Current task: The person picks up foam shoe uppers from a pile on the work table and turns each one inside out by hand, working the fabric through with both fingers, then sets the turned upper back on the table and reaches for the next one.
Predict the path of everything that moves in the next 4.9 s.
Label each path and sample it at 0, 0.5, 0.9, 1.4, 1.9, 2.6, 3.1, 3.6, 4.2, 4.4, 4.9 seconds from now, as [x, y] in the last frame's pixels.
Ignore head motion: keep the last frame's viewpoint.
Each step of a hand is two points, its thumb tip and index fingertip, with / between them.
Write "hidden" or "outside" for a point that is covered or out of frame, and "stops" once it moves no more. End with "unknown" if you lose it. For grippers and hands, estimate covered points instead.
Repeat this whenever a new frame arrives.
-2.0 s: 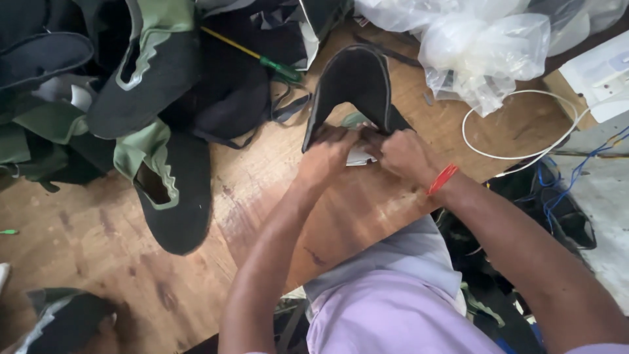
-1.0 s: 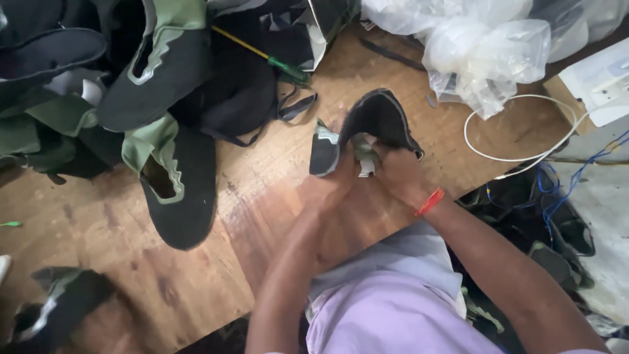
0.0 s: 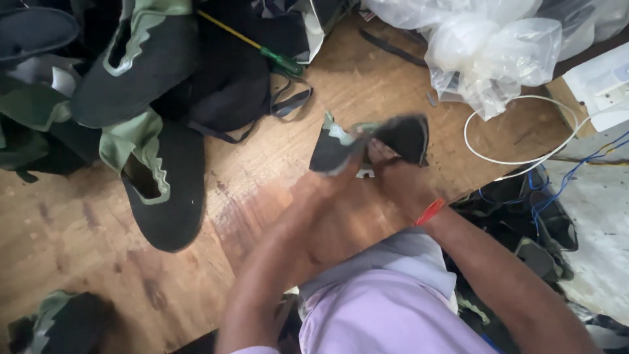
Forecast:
black shoe upper with green collar: [371, 143] [367, 132] [366, 116] [367, 145] [375, 156] [365, 145] [378, 121] [321, 129] [328, 139] [323, 141] [345, 140]
left hand: [363, 137]/[371, 135] [347, 150]/[351, 140] [347, 145]/[350, 138] [341, 176]/[346, 155] [342, 178]/[350, 171] [341, 189]/[346, 170] [345, 160]/[345, 157] [331, 157]/[330, 156] [344, 167]/[338, 166] [336, 161]/[338, 157] [355, 166]/[356, 154]
right hand: [379, 165]/[370, 141] [373, 163]/[367, 142] [369, 159]/[367, 143] [383, 173]/[368, 149] [388, 192]/[372, 151] [378, 150]/[379, 147] [352, 168]/[345, 150] [360, 142]/[355, 133] [367, 153]/[360, 141] [355, 155]/[357, 146] [362, 143]/[354, 133]

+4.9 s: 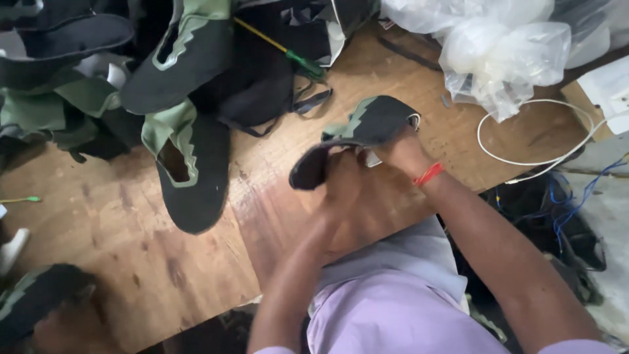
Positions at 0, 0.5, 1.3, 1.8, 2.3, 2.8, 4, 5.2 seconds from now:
black shoe upper with green collar: [356, 136] [356, 121] [336, 126] [355, 132] [350, 139] [345, 135] [348, 133] [347, 139]
left hand: [364, 161]/[366, 149] [375, 138]/[368, 136] [351, 140]/[352, 136] [382, 150]/[379, 126] [365, 131]/[367, 122] [354, 150]/[356, 140] [352, 142]/[357, 121] [342, 157]/[343, 141]
right hand: [371, 139]/[364, 129] [378, 131]/[367, 117] [369, 137]/[369, 129] [377, 144]/[371, 123] [386, 142]/[379, 133] [391, 147]/[393, 149] [385, 150]/[382, 139] [363, 188]/[363, 148]

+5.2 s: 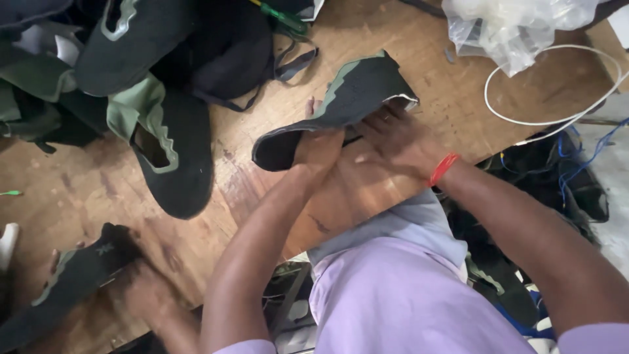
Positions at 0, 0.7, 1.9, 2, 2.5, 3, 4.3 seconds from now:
black shoe upper with green collar: [339, 106] [353, 105] [392, 92] [389, 95] [395, 98] [403, 91] [405, 97]
left hand: [335, 127]/[335, 108] [357, 159]/[358, 139] [348, 104]/[354, 91] [352, 103]/[356, 86] [352, 108]/[362, 88] [360, 103]/[363, 91] [348, 146]/[352, 141]
right hand: [358, 161]/[356, 117] [358, 120]/[353, 112] [385, 110]/[371, 80] [380, 107]/[369, 84] [394, 106]/[378, 86] [365, 90]/[369, 72] [399, 101]/[396, 91]

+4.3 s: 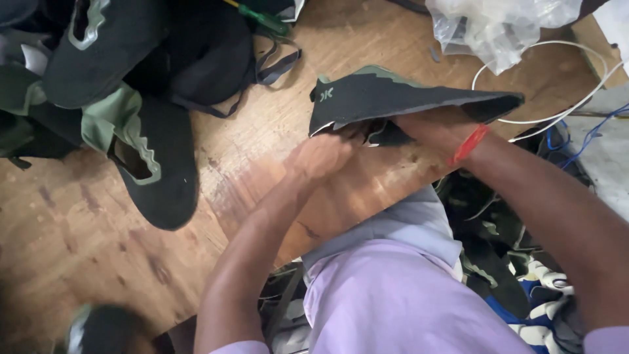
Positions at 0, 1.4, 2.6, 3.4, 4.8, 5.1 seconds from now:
black shoe upper with green collar: [398, 102] [391, 118] [457, 152] hidden hidden hidden
black shoe upper with green collar: [103, 44] [103, 44] [103, 44] [121, 28] [467, 221] [363, 107]
left hand: [342, 152]/[346, 146] [416, 185]/[401, 151] [423, 230]/[398, 206] [233, 26]/[237, 18] [415, 55]/[384, 57] [368, 180]/[362, 181]
right hand: [392, 108]/[389, 97] [360, 169]/[359, 154] [536, 119]/[512, 83] [384, 176]/[372, 166] [449, 129]/[442, 90] [407, 94]/[402, 93]

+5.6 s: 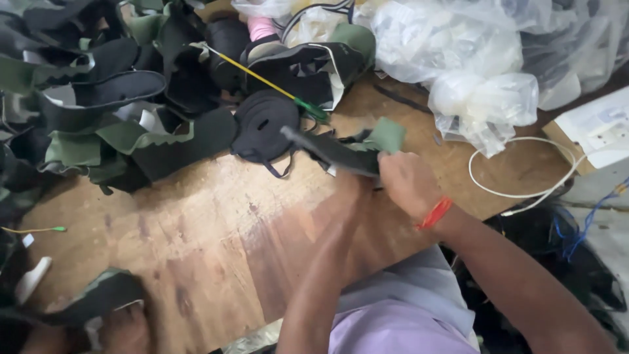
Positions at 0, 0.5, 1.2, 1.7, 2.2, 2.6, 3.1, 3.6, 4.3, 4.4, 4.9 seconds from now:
black shoe upper with green collar: [346, 152] [339, 160] [344, 157] [340, 158] [361, 146] [363, 146] [376, 141] [361, 122] [365, 143] [370, 139] [373, 155]
left hand: [365, 168]/[367, 163] [370, 198]/[374, 189] [360, 193]/[365, 169] [359, 185]/[361, 160] [360, 175]/[359, 165] [367, 184]/[368, 166] [386, 184]/[379, 156] [380, 178]/[369, 166] [379, 188]/[372, 172] [376, 185]/[373, 169] [383, 163]/[389, 150]
right hand: [385, 166]/[387, 168] [387, 170]/[390, 162] [337, 205]/[333, 191] [330, 282]/[328, 279] [389, 176]/[385, 160] [379, 173]/[382, 159] [386, 167]/[389, 159] [365, 151]/[364, 153] [376, 171]/[374, 175] [374, 174]/[367, 180] [388, 164]/[385, 157]

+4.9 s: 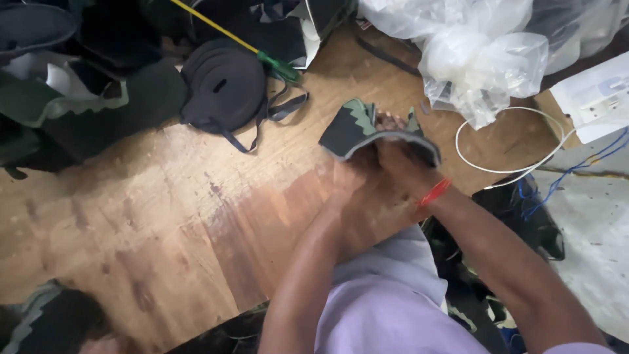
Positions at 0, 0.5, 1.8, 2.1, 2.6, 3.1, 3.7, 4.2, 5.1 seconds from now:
black shoe upper with green collar: [378, 136] [393, 115] [380, 132] [373, 109] [376, 116] [375, 121] [365, 121] [380, 136] [390, 128]
left hand: [379, 139]/[385, 123] [381, 141]/[382, 136] [355, 189]/[359, 165] [364, 143]/[360, 114] [377, 119]/[366, 89] [369, 140]/[373, 126] [349, 152]/[357, 134] [357, 162]/[365, 141] [372, 177]/[365, 177]
right hand: [379, 137]/[375, 128] [383, 140]/[375, 129] [380, 164]/[379, 139] [388, 153]/[390, 154] [392, 149]/[388, 135] [394, 160]/[394, 161] [398, 170]/[390, 146] [405, 172]/[386, 130] [392, 162]/[388, 129]

